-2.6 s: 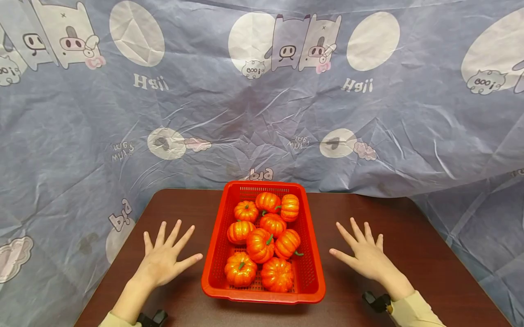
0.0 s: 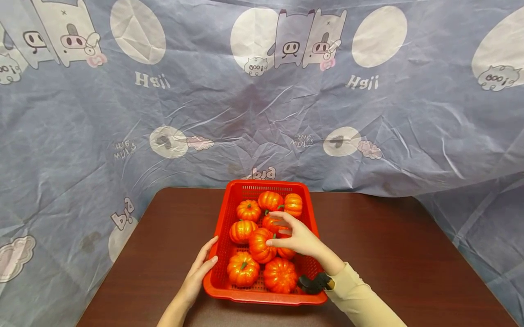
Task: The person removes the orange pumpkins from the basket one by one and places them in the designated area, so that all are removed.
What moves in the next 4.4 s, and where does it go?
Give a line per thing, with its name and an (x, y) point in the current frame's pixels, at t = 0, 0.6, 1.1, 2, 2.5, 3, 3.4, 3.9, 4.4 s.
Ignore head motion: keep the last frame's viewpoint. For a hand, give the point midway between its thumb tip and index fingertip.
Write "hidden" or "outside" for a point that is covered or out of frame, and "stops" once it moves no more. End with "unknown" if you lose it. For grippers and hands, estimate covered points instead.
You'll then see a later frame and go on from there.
orange pumpkin: (263, 245) (263, 245) (263, 246) (267, 239) (272, 226) (291, 206) (311, 198) (330, 198) (335, 207)
right hand: (274, 228) (271, 237) (271, 243) (273, 237) (278, 224) (297, 203) (319, 194) (340, 194) (345, 203)

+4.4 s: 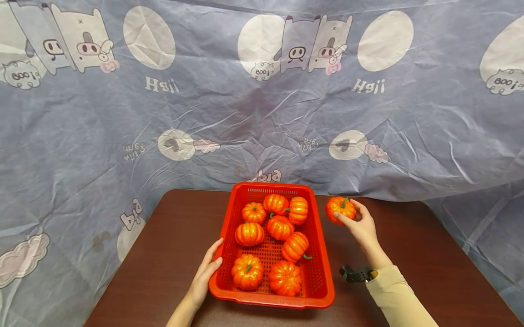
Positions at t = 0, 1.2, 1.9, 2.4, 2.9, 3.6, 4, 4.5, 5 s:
orange pumpkin: (341, 211) (337, 227) stops
right hand: (350, 206) (348, 223) (351, 205) (336, 188) (314, 186) (304, 199) (305, 203) (304, 205) (310, 192)

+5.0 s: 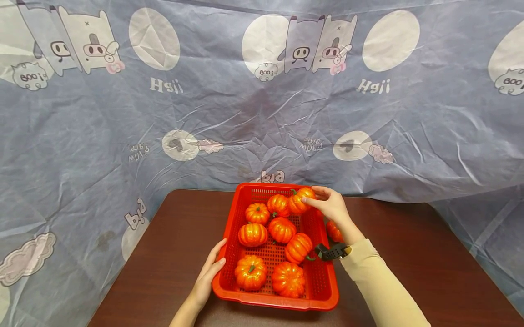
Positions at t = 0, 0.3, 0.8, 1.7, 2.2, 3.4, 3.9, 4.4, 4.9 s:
orange pumpkin: (302, 201) (309, 192) (333, 190) (366, 207) (373, 220) (370, 231) stops
right hand: (314, 193) (325, 187) (351, 189) (383, 210) (389, 224) (389, 223) (374, 200) (349, 186) (323, 181)

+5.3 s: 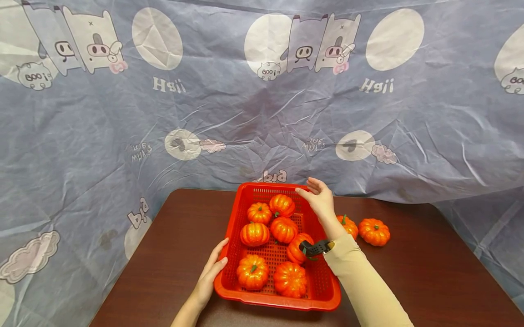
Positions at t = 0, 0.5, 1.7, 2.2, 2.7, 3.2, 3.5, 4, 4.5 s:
orange pumpkin: (282, 206) (282, 206) (281, 204) (280, 196) (302, 187) (342, 188) (362, 193) (397, 206) (408, 223)
right hand: (309, 184) (296, 191) (291, 202) (293, 194) (317, 185) (361, 183) (383, 188) (420, 204) (432, 221)

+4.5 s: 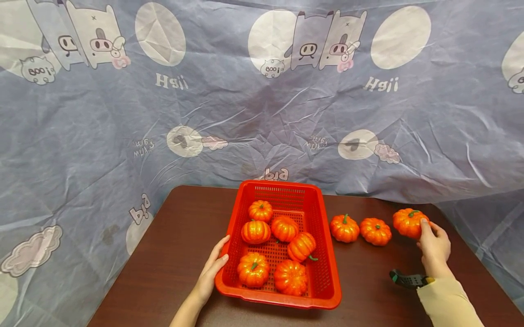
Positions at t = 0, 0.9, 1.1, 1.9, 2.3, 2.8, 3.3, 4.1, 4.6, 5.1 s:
orange pumpkin: (411, 223) (404, 232) stops
right hand: (434, 222) (429, 235) (427, 236) (419, 206) (392, 186) (347, 174) (313, 183) (290, 207) (289, 218) (290, 220)

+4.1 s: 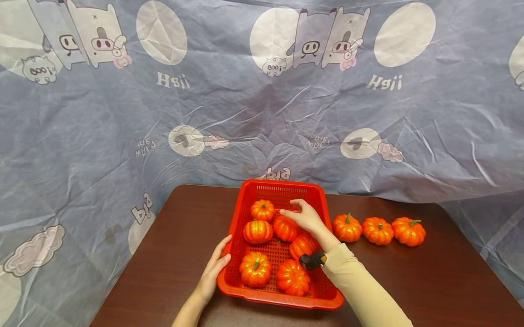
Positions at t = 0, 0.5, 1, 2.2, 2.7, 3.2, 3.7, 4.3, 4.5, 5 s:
orange pumpkin: (287, 228) (286, 228) (285, 227) (323, 195) (354, 204) (367, 225) (366, 244) (357, 259) stops
right hand: (292, 206) (291, 218) (292, 220) (334, 187) (368, 197) (382, 223) (379, 242) (371, 259) stops

